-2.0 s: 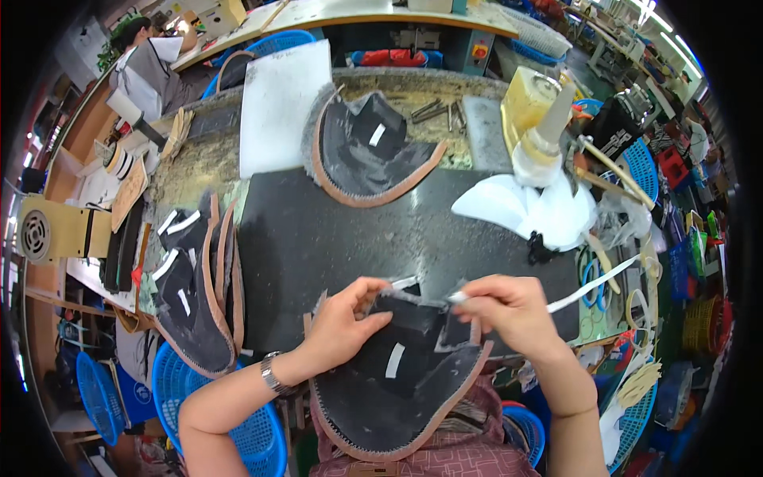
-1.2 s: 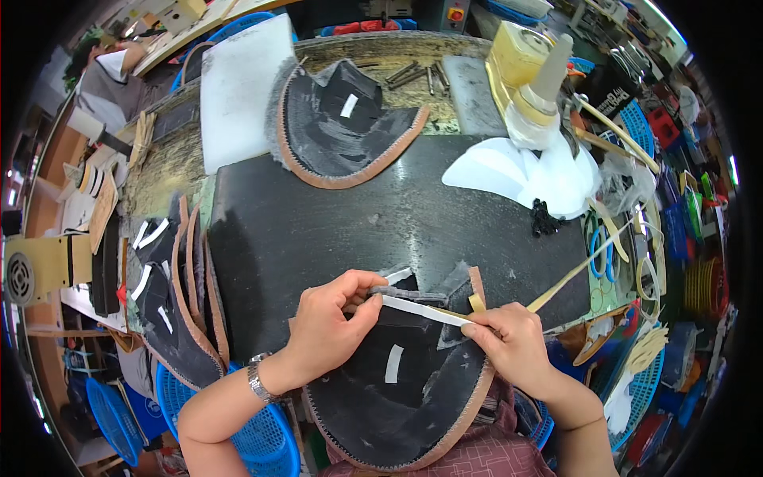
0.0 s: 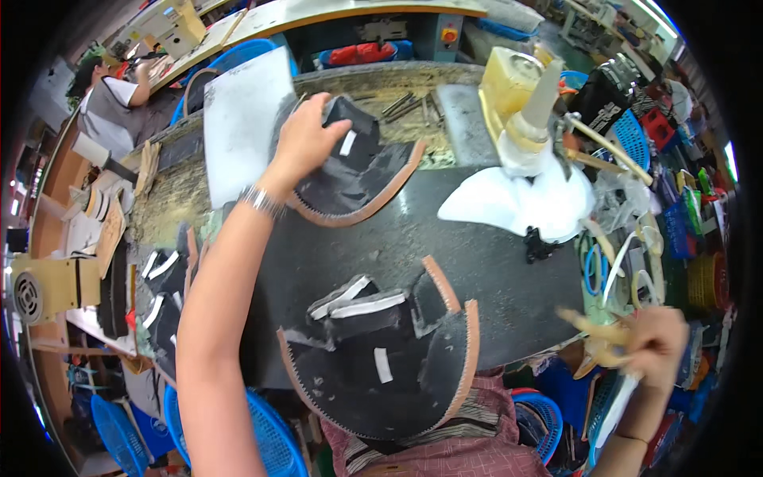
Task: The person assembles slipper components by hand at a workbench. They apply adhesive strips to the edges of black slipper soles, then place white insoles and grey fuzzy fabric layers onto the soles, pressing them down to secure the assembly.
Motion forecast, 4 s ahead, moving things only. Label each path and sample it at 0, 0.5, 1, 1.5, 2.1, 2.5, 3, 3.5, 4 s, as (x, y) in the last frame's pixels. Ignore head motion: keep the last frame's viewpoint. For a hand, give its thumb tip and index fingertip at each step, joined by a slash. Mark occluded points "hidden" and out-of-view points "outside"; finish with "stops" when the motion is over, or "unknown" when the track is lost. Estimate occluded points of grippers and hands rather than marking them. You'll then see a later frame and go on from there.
black fur-lined slipper upper with tan trim: (381, 372) (381, 372) (381, 372) (381, 372) (381, 372) (381, 372) (381, 372) (381, 372) (419, 314)
black fur-lined slipper upper with tan trim: (346, 159) (332, 122) (393, 414) (390, 414) (389, 415) (392, 416) (386, 412) (371, 384) (356, 379)
long white adhesive tape strip: (602, 340) (703, 258) (512, 345) (520, 343) (553, 344) (543, 331) (635, 267) hidden hidden
clump of small black pieces: (538, 246) (538, 246) (538, 246) (538, 246) (538, 246) (538, 246) (538, 246) (538, 238) (551, 279)
left hand: (347, 126)/(326, 92) (301, 1)/outside (384, 366)/(384, 336) (384, 354)/(384, 340) (418, 358)/(419, 338) (434, 366)/(438, 354) (379, 382)/(370, 352) (362, 344)/(354, 316) (331, 363)/(326, 338)

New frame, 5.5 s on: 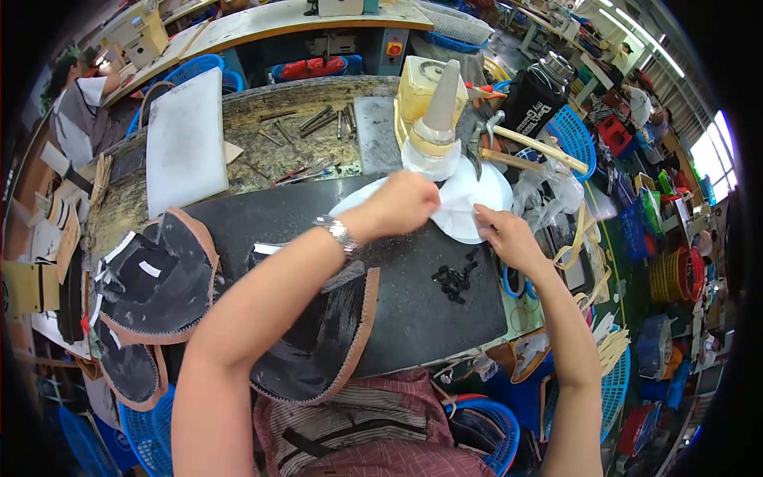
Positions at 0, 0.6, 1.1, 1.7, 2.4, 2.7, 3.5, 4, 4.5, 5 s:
white crescent insert: (463, 212) (397, 276) (503, 218) (349, 345) (316, 365) (302, 355) (164, 332) (245, 382) (299, 422) (289, 370)
white crescent insert: hidden (384, 259) (351, 184) (340, 192) stops
left hand: (430, 205)/(430, 205) (340, 285)/(354, 277) (346, 193)/(352, 183) (342, 366)/(338, 302) (310, 378)/(294, 309) (295, 371)/(272, 303) (167, 364)/(133, 306) (233, 404)/(216, 338) (265, 412)/(283, 369) (254, 358)/(226, 308)
right hand: (484, 232)/(477, 213) (441, 217)/(416, 217) (555, 232)/(551, 228) (380, 379)/(379, 366) (391, 383)/(386, 379) (537, 392)/(537, 400) (516, 386)/(517, 384) (433, 421)/(435, 414) (361, 428)/(355, 414) (342, 349)/(345, 340)

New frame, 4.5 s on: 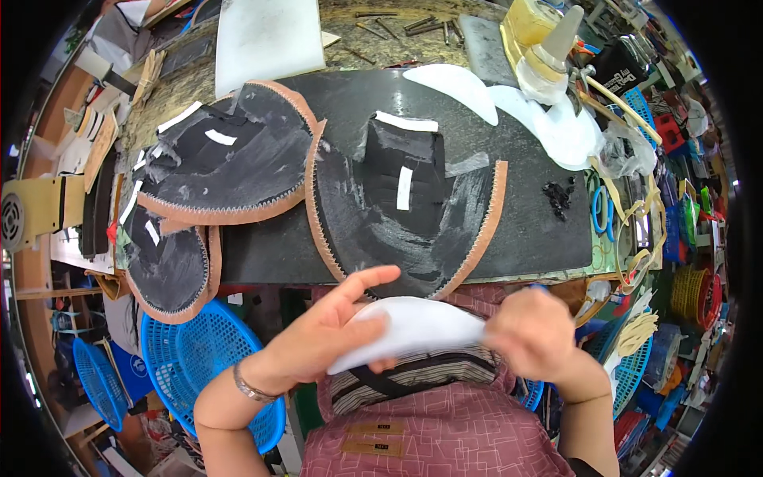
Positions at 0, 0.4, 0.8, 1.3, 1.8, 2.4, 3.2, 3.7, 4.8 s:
black fur-lined slipper upper with tan trim: (402, 205) (402, 205) (402, 205) (415, 211) (461, 209) (420, 267) (428, 256) (418, 233) (430, 233)
white crescent insert: (411, 328) (397, 264) (399, 265) (408, 278) (459, 296) hidden hidden hidden hidden
left hand: (375, 313)/(385, 264) (347, 249)/(319, 185) (340, 253)/(332, 194) (409, 149)/(403, 112) (448, 251)/(468, 229) (401, 209)/(407, 189) (403, 219)/(409, 196) (405, 176)/(423, 158) (453, 228)/(447, 169)
right hand: (480, 337)/(484, 317) (453, 246)/(453, 238) (471, 240)/(471, 220) (445, 158)/(462, 166) (500, 215)/(488, 186) (462, 215)/(449, 191) (485, 253)/(464, 216) (497, 260)/(463, 257) (502, 294)/(493, 265)

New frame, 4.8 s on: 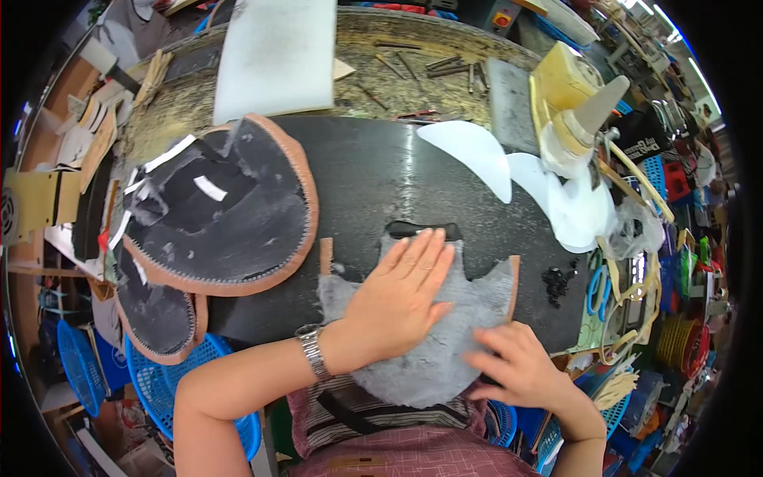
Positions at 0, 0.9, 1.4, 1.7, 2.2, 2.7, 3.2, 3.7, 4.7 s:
black fur-lined slipper upper with tan trim: (223, 205) (223, 205) (223, 205) (223, 205) (223, 205) (235, 203) (401, 306) (401, 306) (409, 351)
black fur-lined slipper upper with tan trim: (417, 320) (417, 320) (417, 320) (417, 320) (421, 324) (314, 68) (323, 82) stops
white crescent insert: (472, 151) (472, 151) (472, 151) (472, 151) (472, 151) (472, 151) (517, 112) (396, 360) (398, 386)
left hand: (442, 308)/(446, 248) (456, 326)/(454, 253) (441, 318)/(438, 250) (442, 311)/(436, 241) (446, 313)/(456, 282) (172, 190)/(155, 173) (391, 228)/(375, 149) (345, 349)/(353, 314) (377, 325)/(395, 300)
right hand: (479, 374)/(475, 350) (452, 389)/(463, 381) (488, 288)/(487, 272) (468, 272)/(452, 252) (465, 377)/(444, 369) (368, 103)/(355, 65) (545, 80)/(545, 70) (442, 363)/(443, 355) (469, 292)/(464, 285)

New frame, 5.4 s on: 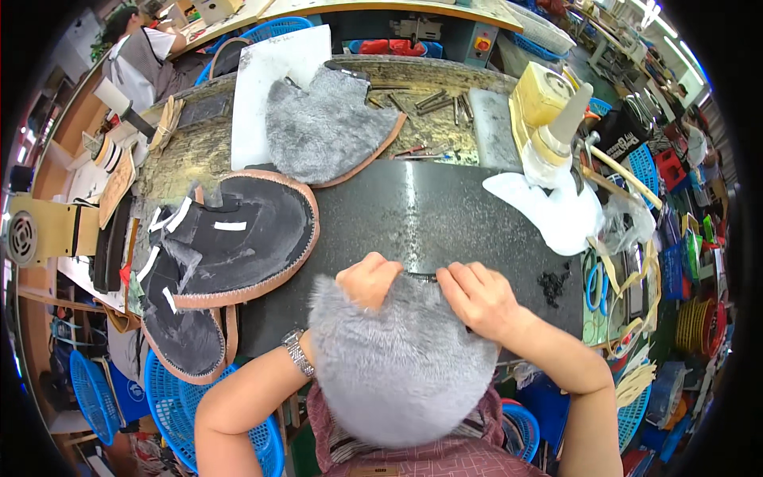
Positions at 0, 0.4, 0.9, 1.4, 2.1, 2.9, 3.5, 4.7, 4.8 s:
black fur-lined slipper upper with tan trim: (242, 236) (242, 236) (242, 236) (242, 236) (238, 242) (398, 304) stops
black fur-lined slipper upper with tan trim: (403, 355) (420, 349) (417, 349) (424, 334) (345, 137) (353, 146) stops
white crescent insert: hidden hidden hidden hidden hidden (567, 215) (527, 234) (393, 357) (392, 356)
pile of white crescent inserts: (556, 212) (556, 212) (556, 212) (556, 212) (556, 212) (550, 205) (543, 231) (533, 235) (533, 235)
left hand: (392, 286)/(395, 272) (389, 293)/(402, 271) (398, 293)/(415, 279) (447, 321)/(453, 277) (184, 222)/(178, 213) (549, 264)/(553, 255) (478, 259)/(489, 250) (352, 337)/(345, 290) (352, 335)/(347, 289)
right hand: (453, 294)/(443, 272) (448, 304)/(442, 290) (480, 331)/(463, 286) (474, 387)/(466, 364) (385, 192)/(372, 168) (579, 177)/(586, 161) (543, 225)/(543, 216) (435, 341)/(438, 340) (434, 343)/(439, 340)

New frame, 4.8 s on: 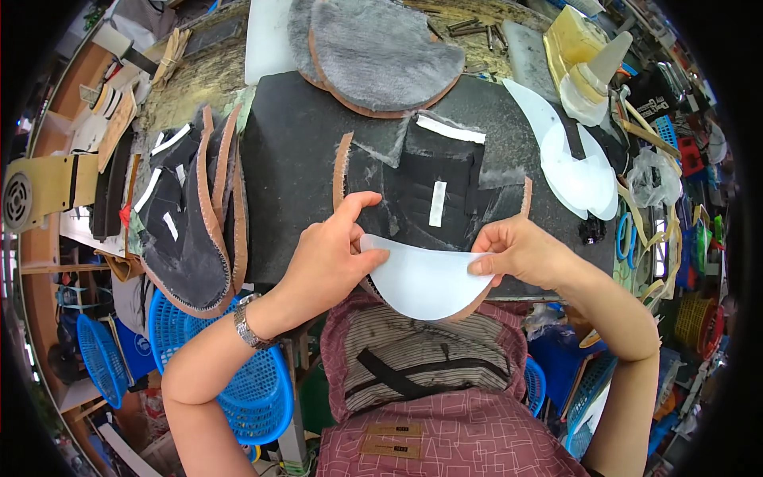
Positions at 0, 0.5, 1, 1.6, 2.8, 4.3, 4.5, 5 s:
black fur-lined slipper upper with tan trim: (435, 219) (435, 219) (435, 219) (427, 239) (447, 278) (450, 269) (443, 273) (363, 39)
white crescent insert: (426, 279) (419, 283) (423, 279) (415, 294) (408, 325) hidden hidden hidden
left hand: (379, 254)/(374, 201) (378, 250)/(387, 239) (276, 323)/(300, 310) (323, 321)/(328, 335) (412, 200)/(410, 174) (478, 274)/(481, 209) (476, 272)/(479, 213) (151, 214)/(147, 208)
right hand: (469, 268)/(473, 266) (452, 319)/(438, 295) (487, 236)/(486, 219) (481, 165)/(468, 149) (471, 208)/(458, 179) (508, 314)/(502, 293) (491, 324)/(482, 304) (393, 96)/(378, 56)

